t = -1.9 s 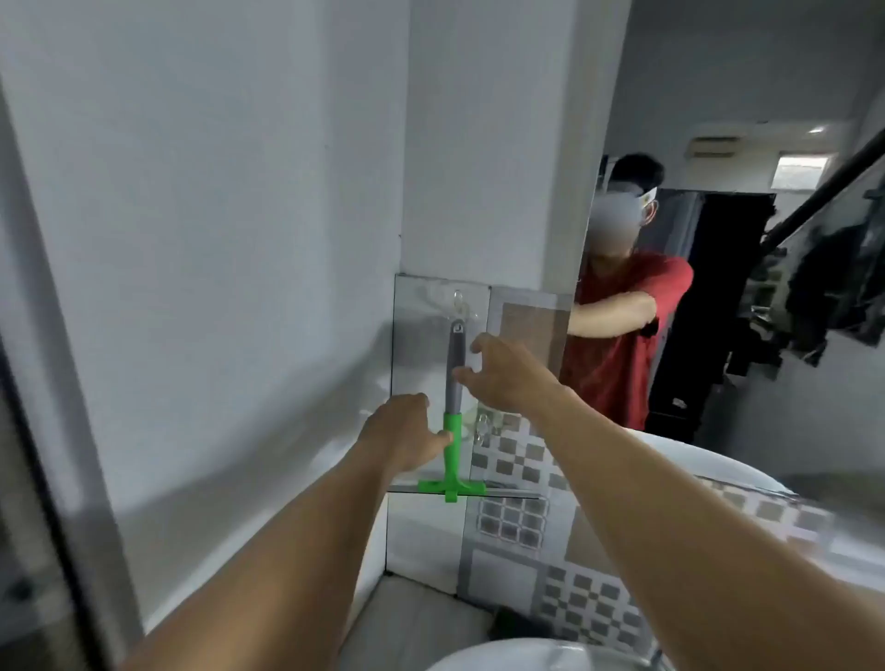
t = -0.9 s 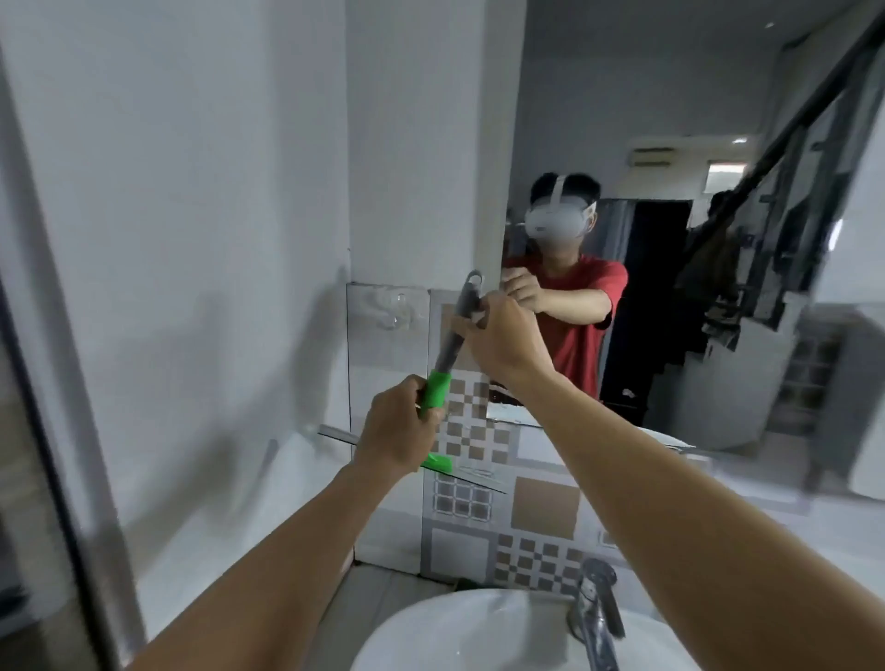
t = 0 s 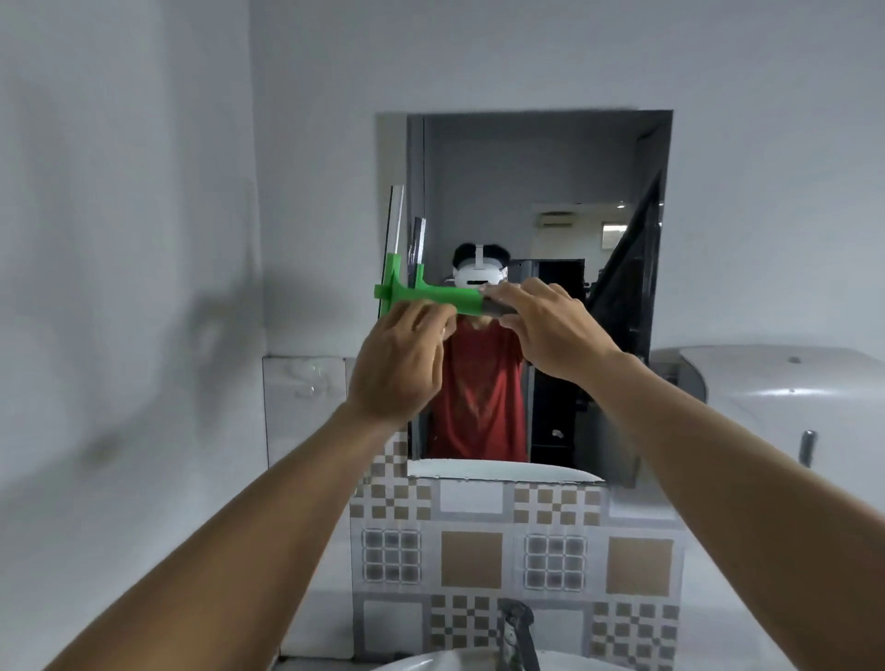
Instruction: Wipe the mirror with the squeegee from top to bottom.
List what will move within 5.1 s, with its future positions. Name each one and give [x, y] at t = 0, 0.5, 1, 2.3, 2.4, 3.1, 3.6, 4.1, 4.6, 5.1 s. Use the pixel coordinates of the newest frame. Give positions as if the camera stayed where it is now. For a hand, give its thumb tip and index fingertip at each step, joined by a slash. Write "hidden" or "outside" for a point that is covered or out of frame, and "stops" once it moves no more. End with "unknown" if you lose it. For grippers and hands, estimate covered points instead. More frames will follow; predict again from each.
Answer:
green and gray squeegee: [449, 297] [465, 206] [462, 207] [612, 269] [605, 277] [487, 314] [525, 325] [589, 329] [595, 378] [529, 399]
left hand: [434, 329]/[445, 315] [462, 395]/[466, 329] [454, 389]/[467, 334] [448, 410]/[457, 350] [443, 426]/[454, 365] [437, 420]/[445, 370] [431, 393]/[433, 387] [451, 259]/[458, 220] stops
right hand: [507, 317]/[488, 289] [527, 214]/[497, 189] [518, 204]/[483, 180] [621, 327]/[634, 279] [603, 339]/[625, 287] [476, 366]/[502, 312] [577, 376]/[546, 315] [651, 368]/[611, 313] [603, 446]/[613, 380] [487, 429]/[542, 405]

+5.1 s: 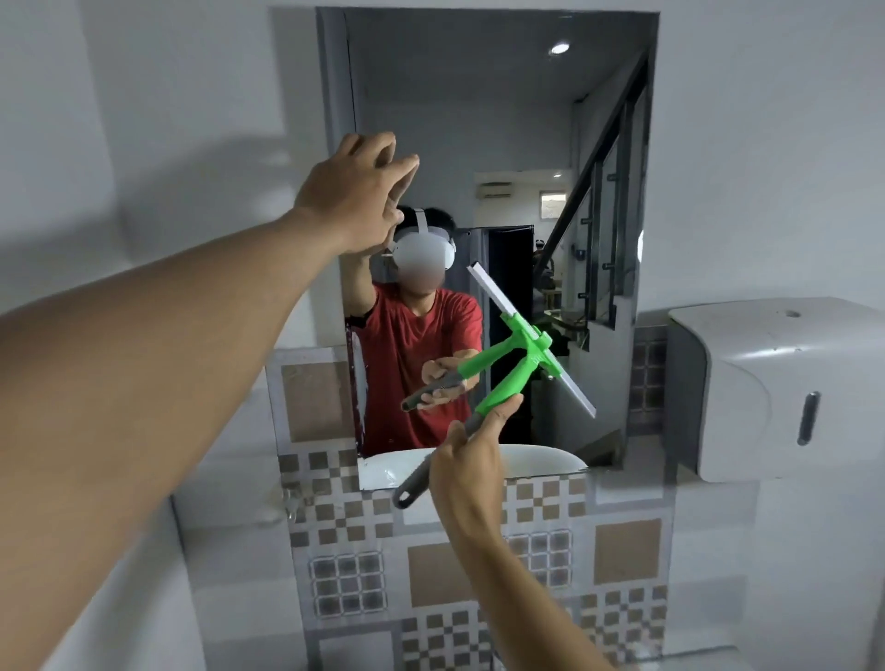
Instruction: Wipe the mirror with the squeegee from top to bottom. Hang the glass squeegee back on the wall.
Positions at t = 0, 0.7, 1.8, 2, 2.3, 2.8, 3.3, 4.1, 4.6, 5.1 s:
green and gray squeegee: [507, 386] [428, 381] [565, 412] [567, 429] [566, 455] [519, 505] [439, 523] [448, 554] [474, 590] [571, 589]
left hand: [392, 210]/[405, 158] [394, 214]/[406, 159] [401, 301]/[400, 237] [401, 301]/[401, 236] [401, 310]/[399, 250] [400, 328]/[397, 268] [402, 325]/[398, 265] [401, 349]/[403, 289] [407, 368]/[411, 314] [560, 602]/[584, 568]
right hand: [458, 429]/[524, 392] [459, 469]/[447, 386] [619, 494]/[589, 408] [602, 515]/[593, 425] [568, 544]/[590, 458] [488, 573]/[536, 502] [412, 602]/[460, 528] [455, 657]/[471, 556] outside/[494, 590] [662, 582]/[637, 585]

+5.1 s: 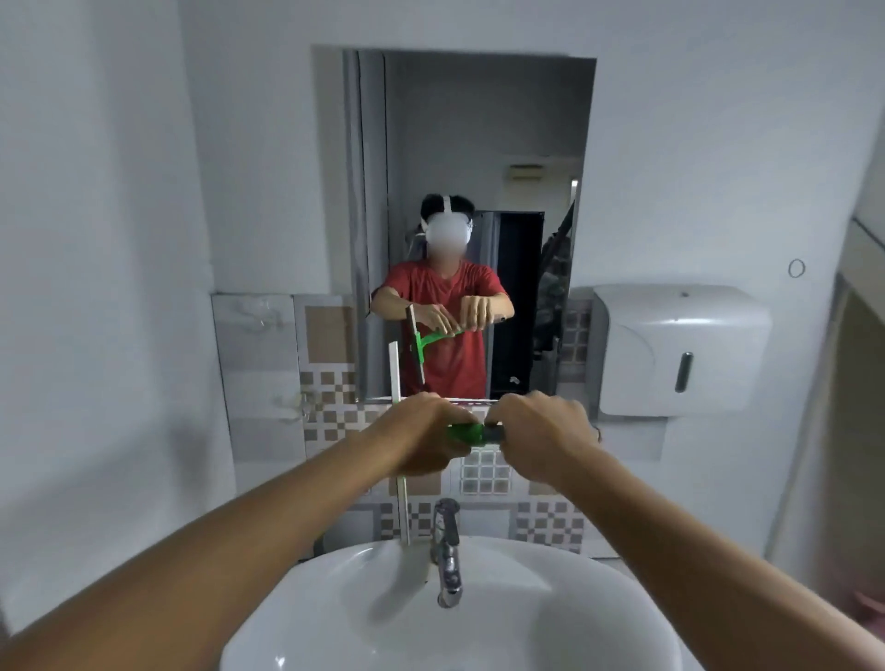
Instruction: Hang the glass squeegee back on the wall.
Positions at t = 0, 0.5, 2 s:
green and gray squeegee: [463, 433] [404, 427] [275, 410]
left hand: [459, 443]/[479, 429] [418, 424]/[415, 428] [270, 377]/[265, 353]
right hand: [509, 426]/[498, 430] [458, 343]/[466, 303] [274, 343]/[270, 325]

